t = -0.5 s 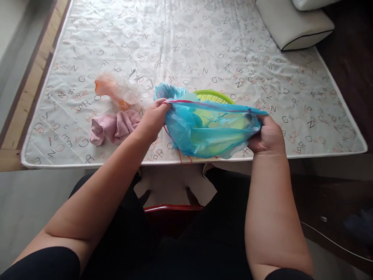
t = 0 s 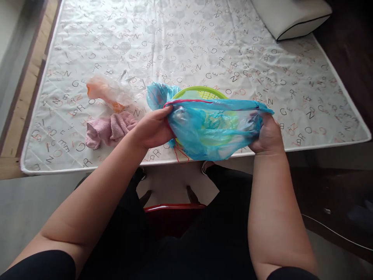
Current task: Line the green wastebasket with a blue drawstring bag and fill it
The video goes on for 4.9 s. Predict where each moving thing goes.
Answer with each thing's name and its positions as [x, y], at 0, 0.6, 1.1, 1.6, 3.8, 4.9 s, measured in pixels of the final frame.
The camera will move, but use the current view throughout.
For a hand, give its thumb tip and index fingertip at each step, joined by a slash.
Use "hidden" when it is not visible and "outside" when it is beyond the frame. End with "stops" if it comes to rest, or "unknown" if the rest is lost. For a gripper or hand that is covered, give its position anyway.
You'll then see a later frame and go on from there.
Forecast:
green plastic wastebasket: [201, 117] [201, 117] [201, 117] [201, 117] [201, 117] [175, 144]
blue drawstring bag: [213, 128] [198, 124] [197, 140] [200, 134] [193, 131] [176, 144]
left hand: [181, 102]/[187, 109] [164, 110]/[165, 114] [164, 151]/[161, 148] [164, 136]/[159, 135] [163, 121]/[166, 108] [155, 128]/[153, 129]
right hand: [254, 109]/[253, 115] [237, 112]/[238, 117] [220, 130]/[225, 132] [236, 122]/[242, 126] [225, 124]/[226, 110] [192, 116]/[200, 113]

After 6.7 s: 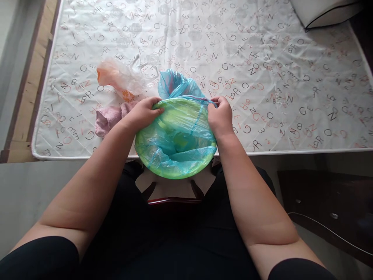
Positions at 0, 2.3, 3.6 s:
green plastic wastebasket: [177, 138] [192, 128] [188, 125]
blue drawstring bag: [177, 140] [189, 132] [189, 127]
left hand: [163, 110]/[165, 106] [171, 108]/[173, 102] [189, 152]/[178, 153]

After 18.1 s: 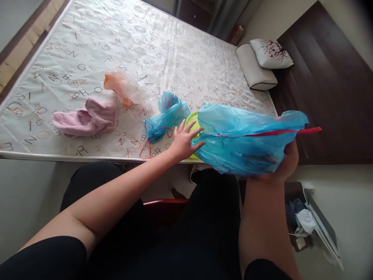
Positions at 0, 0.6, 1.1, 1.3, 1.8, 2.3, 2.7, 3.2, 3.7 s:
green plastic wastebasket: [195, 134] [209, 133] [209, 133] [209, 133] [209, 133] [177, 125] [175, 127] [177, 141] [176, 145]
blue drawstring bag: [248, 140] [223, 135] [202, 144] [203, 143] [187, 133] [181, 139] [176, 133] [177, 140] [176, 143]
left hand: [202, 144]/[204, 132] [185, 111]/[185, 114] [185, 123]/[182, 126] [187, 130]/[185, 133] [167, 121]/[169, 112] [164, 132]/[165, 131] [150, 111]/[153, 105] [159, 111]/[156, 111] [169, 125]/[164, 124]
right hand: [293, 123]/[275, 123] [269, 132]/[254, 130] [223, 146]/[222, 147] [230, 141]/[229, 146] [213, 135]/[214, 132] [206, 127]/[207, 126] [205, 121]/[206, 115] [204, 117]/[203, 123] [196, 125]/[193, 127]

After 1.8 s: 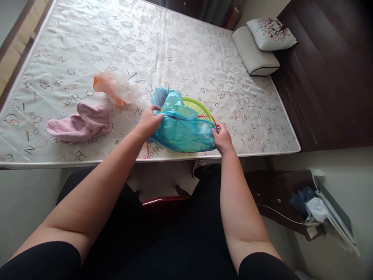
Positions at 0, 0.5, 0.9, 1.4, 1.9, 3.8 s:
green plastic wastebasket: [189, 122] [169, 122] [170, 124] [172, 138] [172, 142] [174, 136]
blue drawstring bag: [182, 129] [176, 136] [171, 130] [172, 137] [172, 141] [174, 136]
left hand: [161, 119]/[162, 109] [159, 130]/[159, 129] [141, 110]/[144, 103] [150, 109]/[148, 109] [162, 123]/[157, 122] [143, 108]/[142, 110]
right hand: [210, 128]/[211, 125] [201, 121]/[202, 120] [200, 115]/[200, 108] [198, 111]/[198, 117] [191, 120]/[188, 123] [197, 124]/[202, 128]

